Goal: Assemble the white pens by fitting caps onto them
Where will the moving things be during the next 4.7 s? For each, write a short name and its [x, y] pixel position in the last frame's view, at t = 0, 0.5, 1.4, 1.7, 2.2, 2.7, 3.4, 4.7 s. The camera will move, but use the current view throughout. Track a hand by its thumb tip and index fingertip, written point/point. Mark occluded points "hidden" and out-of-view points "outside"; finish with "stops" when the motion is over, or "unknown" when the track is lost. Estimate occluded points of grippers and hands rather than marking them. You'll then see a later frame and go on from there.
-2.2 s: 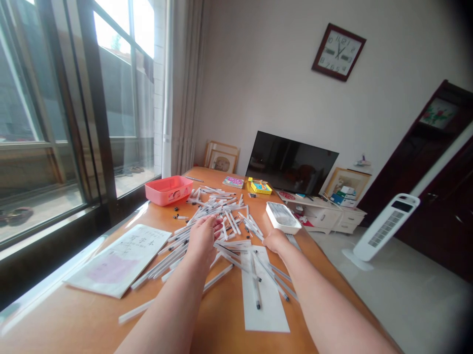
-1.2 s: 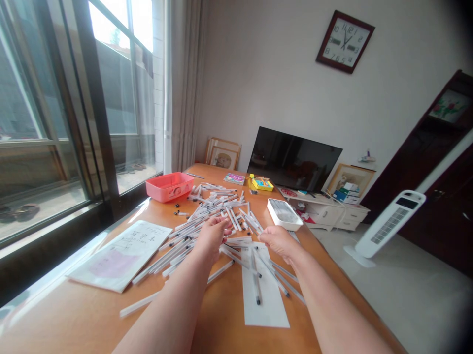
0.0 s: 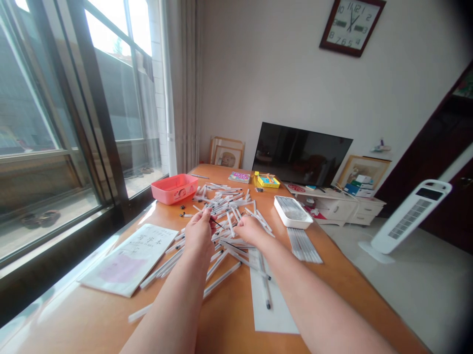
white pen with black tip: [211, 218] [209, 219] [215, 219] [219, 221] [228, 222] [249, 232] [238, 227] [236, 224]
left hand: [213, 207]/[212, 211] [209, 206]/[210, 209] [214, 206]/[215, 208] [220, 208]/[221, 211] [235, 212]/[234, 213] [255, 225]/[256, 228] [244, 218]/[244, 217] [245, 219]/[245, 225]

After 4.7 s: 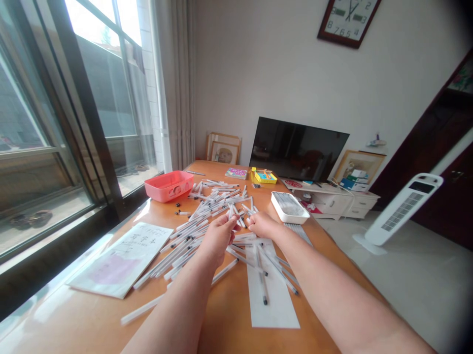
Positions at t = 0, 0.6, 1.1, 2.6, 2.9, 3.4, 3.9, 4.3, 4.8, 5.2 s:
white pen with black tip: [232, 221] [249, 227] [262, 231] [265, 236] [264, 237] [264, 238] [263, 234] stops
left hand: [241, 216]/[241, 222] [251, 220]/[258, 229] [267, 230]/[269, 242] [271, 235]/[270, 248] [271, 235]/[269, 249] [270, 236]/[268, 252] [267, 232]/[269, 247] stops
right hand: [252, 229]/[253, 230] [272, 220]/[271, 221] [280, 220]/[276, 223] [275, 228]/[273, 231] [273, 227]/[271, 233] [273, 228]/[276, 236] [273, 226]/[268, 226] [271, 226]/[268, 227] [272, 227]/[273, 235] [277, 222]/[274, 234]

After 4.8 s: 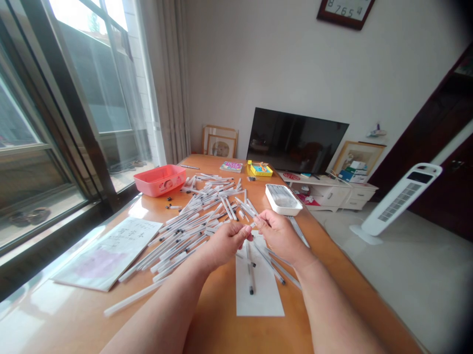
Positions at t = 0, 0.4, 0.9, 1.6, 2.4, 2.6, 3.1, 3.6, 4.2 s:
white pen with black tip: [248, 228] [249, 225] [247, 223] [246, 222] [249, 229] [251, 231] [252, 230] [240, 232] [222, 223]
left hand: [253, 227]/[253, 243] [251, 225]/[253, 241] [251, 225]/[253, 232] [249, 222]/[252, 225] [257, 229]/[253, 239] [257, 231]/[253, 239] [259, 236]/[257, 241] [245, 218]/[249, 231] [227, 205]/[226, 225]
right hand: [256, 219]/[258, 227] [261, 214]/[259, 226] [260, 216]/[254, 214] [257, 220]/[249, 215] [259, 223]/[256, 224] [258, 224]/[257, 229] [256, 222]/[261, 236] [261, 212]/[254, 224] [246, 224]/[244, 235]

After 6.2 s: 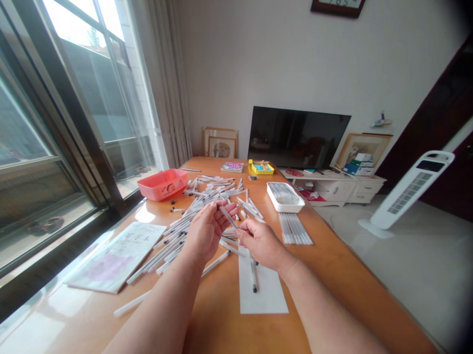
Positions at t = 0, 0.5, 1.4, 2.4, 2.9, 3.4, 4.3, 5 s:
right hand: [237, 231]/[240, 238] [235, 235]/[238, 241] [235, 234]/[238, 240] [235, 234]/[239, 240] [238, 231]/[241, 238] [239, 228]/[242, 239] [237, 225]/[237, 236] [242, 220]/[236, 233]

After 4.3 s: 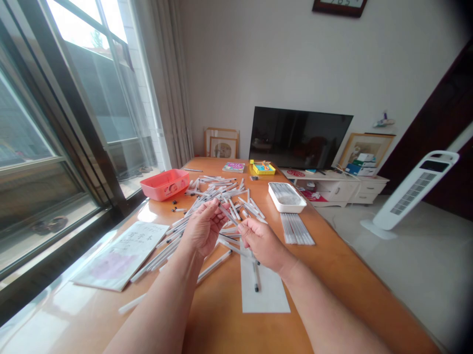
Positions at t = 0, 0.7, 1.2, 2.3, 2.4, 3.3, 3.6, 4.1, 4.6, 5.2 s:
white pen with black tip: [231, 218] [235, 222] [231, 217] [229, 213] [236, 210] [248, 229] [248, 228] [248, 226] [250, 230] [248, 226]
left hand: [218, 202]/[220, 202] [219, 202]/[220, 204] [218, 201]/[220, 205] [234, 208]/[239, 205] [242, 213]/[247, 211] [255, 234]/[251, 241] [255, 234]/[254, 238] [255, 230]/[257, 234] [256, 229]/[257, 240] [252, 229]/[252, 237]
right hand: [240, 225]/[239, 236] [245, 220]/[238, 233] [240, 226]/[239, 229] [249, 215]/[244, 223] [257, 211]/[250, 215] [259, 222]/[257, 231] [257, 222]/[262, 233] [255, 217]/[260, 231] [258, 219]/[263, 233] [252, 218]/[257, 232]

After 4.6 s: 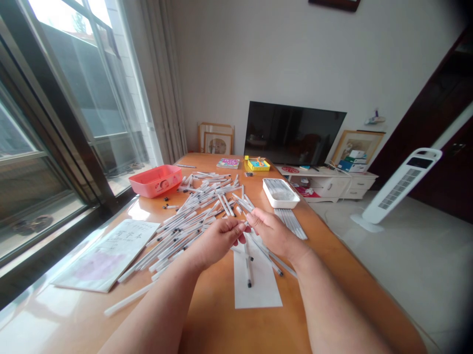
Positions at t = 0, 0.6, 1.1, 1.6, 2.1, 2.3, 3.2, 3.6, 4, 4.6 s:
white pen with black tip: [242, 226] [241, 223] [210, 213] [192, 220] [191, 221] [188, 218] [189, 216] [186, 218] stops
left hand: [248, 226]/[249, 237] [244, 226]/[244, 234] [212, 200]/[219, 208] [186, 200]/[193, 207] [185, 200]/[193, 207] [184, 199]/[192, 207] [182, 199]/[191, 205] [176, 200]/[184, 203] [169, 202]/[178, 204] [171, 203]/[179, 205]
right hand: [250, 215]/[255, 229] [245, 214]/[249, 229] [271, 200]/[269, 213] [254, 204]/[256, 211] [243, 214]/[244, 218] [241, 211]/[242, 213] unknown

